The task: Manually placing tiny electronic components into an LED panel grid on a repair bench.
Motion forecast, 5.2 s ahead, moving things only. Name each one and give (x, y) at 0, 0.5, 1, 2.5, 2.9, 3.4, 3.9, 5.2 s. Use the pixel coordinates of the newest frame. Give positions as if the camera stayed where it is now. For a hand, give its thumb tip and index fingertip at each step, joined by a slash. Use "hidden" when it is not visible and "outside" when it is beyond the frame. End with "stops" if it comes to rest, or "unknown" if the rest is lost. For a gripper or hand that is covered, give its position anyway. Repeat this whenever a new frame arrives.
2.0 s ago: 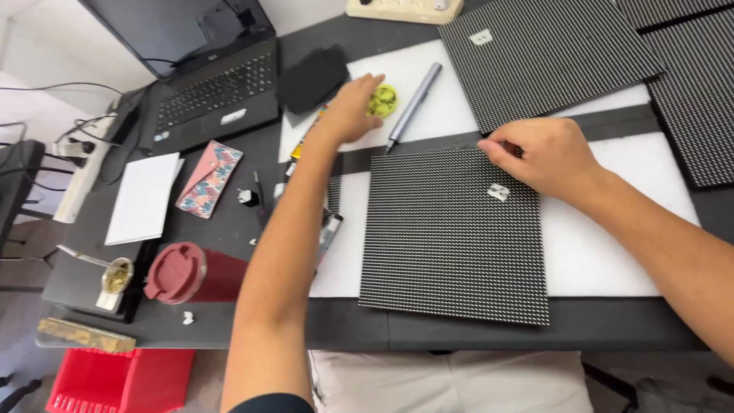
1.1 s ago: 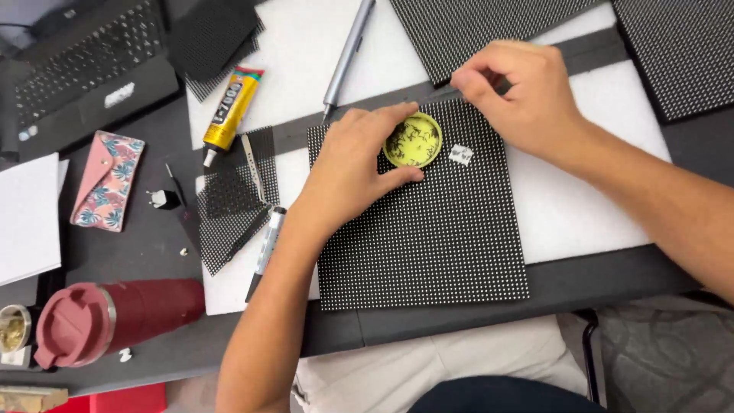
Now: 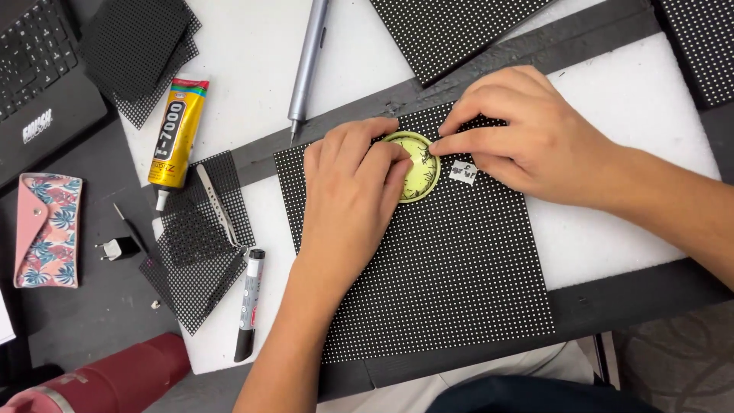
left hand: (410, 162)/(399, 158) (420, 163)/(407, 161) (400, 165)/(397, 144) (403, 212)/(394, 197) (397, 244)/(377, 234) (385, 228)/(392, 220) (398, 229)/(399, 225) (407, 226)/(404, 233)
right hand: (465, 139)/(437, 149) (457, 139)/(438, 151) (460, 143)/(434, 157) (454, 212)/(442, 162) (452, 208)/(440, 158) stops

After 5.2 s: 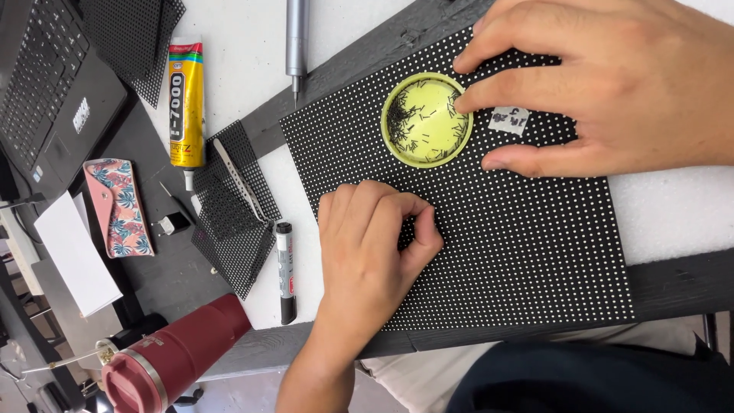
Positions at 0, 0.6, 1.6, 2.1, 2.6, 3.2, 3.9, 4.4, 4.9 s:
small yellow-green dish of tiny black screws: (427, 119) (427, 119) (427, 119) (427, 119) (427, 119) (427, 119) (462, 129) (466, 129) (469, 128)
left hand: (425, 202)/(420, 212) (440, 205)/(431, 209) (440, 205)/(432, 207) (447, 206)/(437, 212) (446, 208)/(439, 216) (414, 175)/(421, 152) (444, 121)/(424, 135) (455, 130)/(437, 139) (451, 138)/(463, 131)
right hand: (484, 169)/(466, 99) (491, 170)/(472, 97) (491, 169)/(476, 98) (494, 168)/(479, 97) (493, 168)/(480, 99) (496, 184)/(495, 117) (494, 190)/(506, 113) (493, 187)/(511, 109) (504, 184)/(520, 110)

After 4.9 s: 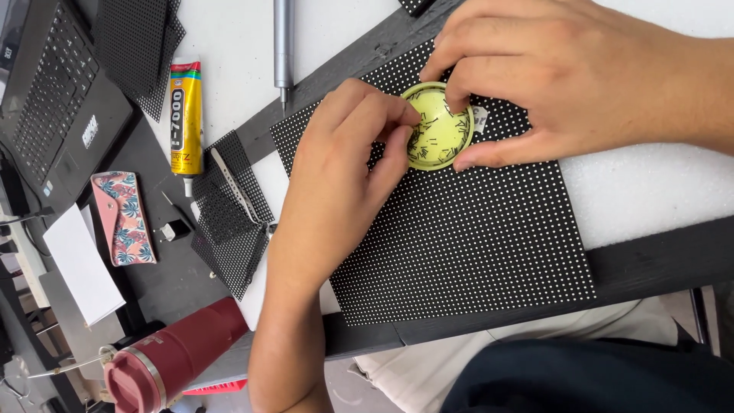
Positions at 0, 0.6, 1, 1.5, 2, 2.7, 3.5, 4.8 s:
left hand: (401, 129)/(411, 123) (429, 199)/(437, 185) (437, 187)/(444, 185) (445, 192)/(446, 197) (443, 195)/(447, 192) (452, 204)/(456, 203) (423, 141)/(417, 122) (445, 166)/(450, 163)
right hand: (455, 171)/(463, 105) (456, 163)/(470, 103) (460, 163)/(472, 99) (462, 160)/(479, 101) (459, 156)/(473, 98) (458, 160)/(469, 97) (461, 182)/(475, 110) (469, 169)/(472, 94)

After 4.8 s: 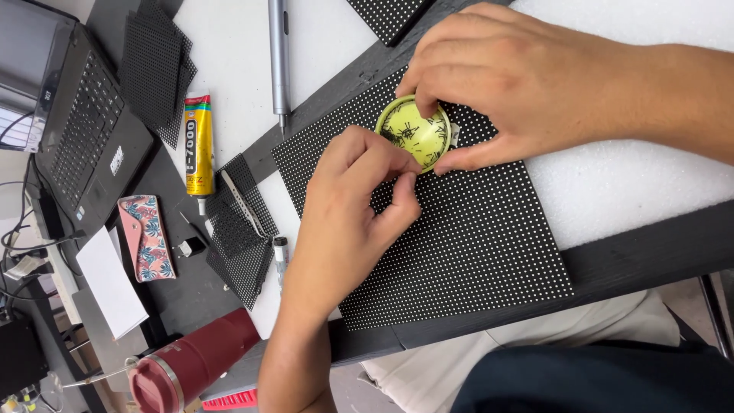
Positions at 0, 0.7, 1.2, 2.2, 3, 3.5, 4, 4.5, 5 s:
small yellow-green dish of tiny black screws: (413, 134) (419, 134) (422, 134) (433, 131) (431, 130) (431, 130) (430, 131) (428, 134) (427, 137)
left hand: (408, 177)/(412, 175) (402, 173)/(415, 170) (405, 173)/(420, 170) (464, 200)/(465, 192) (462, 195)/(472, 197) (462, 194)/(477, 193) (460, 201)/(489, 183) (457, 203)/(487, 182) (404, 158)/(407, 140)
right hand: (439, 179)/(433, 113) (441, 176)/(442, 115) (445, 179)/(444, 113) (448, 169)/(432, 103) (451, 161)/(436, 104) (452, 160)/(435, 105) (449, 168)/(437, 111) (448, 168)/(439, 110) (452, 181)/(420, 102)

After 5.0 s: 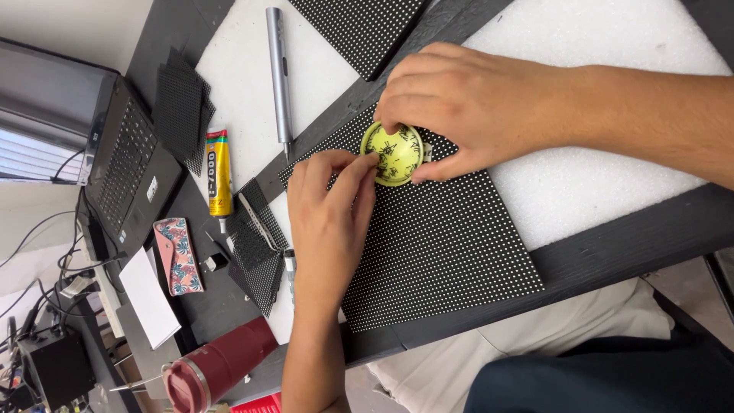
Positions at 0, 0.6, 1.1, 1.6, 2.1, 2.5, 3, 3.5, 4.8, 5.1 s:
small yellow-green dish of tiny black screws: (391, 153) (391, 155) (396, 152) (399, 152) (401, 149) (401, 148) (402, 144) stops
left hand: (371, 171)/(372, 157) (379, 158)/(370, 162) (371, 158)/(363, 132) (373, 159)/(359, 143) (365, 150)/(372, 156) (367, 155)/(378, 150) (416, 177)/(423, 175) (446, 191)/(437, 150) (460, 199)/(482, 168) (450, 198)/(467, 165)
right hand: (417, 188)/(382, 125) (411, 183)/(396, 134) (419, 181)/(392, 123) (423, 179)/(395, 125) (425, 176)/(400, 124) (426, 177)/(398, 122) (424, 166)/(402, 123) (416, 160)/(402, 117) (419, 165)/(404, 117) (418, 166)/(402, 118)

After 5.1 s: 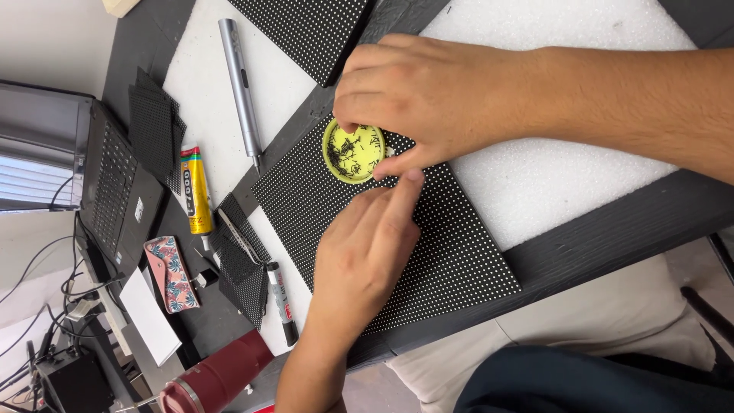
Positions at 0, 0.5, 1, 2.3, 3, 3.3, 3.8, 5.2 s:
left hand: (405, 209)/(411, 177) (339, 167)/(334, 145) (338, 162)/(334, 144) (313, 177)/(311, 184) (306, 168)/(323, 167) (309, 171)/(327, 169) (352, 196)/(316, 189) (446, 185)/(455, 192)
right hand: (376, 175)/(352, 127) (378, 184)/(342, 126) (377, 189)/(342, 131) (382, 187)/(344, 133) (385, 187)/(348, 133) (384, 184)/(350, 130) (385, 177)/(352, 123) (383, 167)/(364, 114)

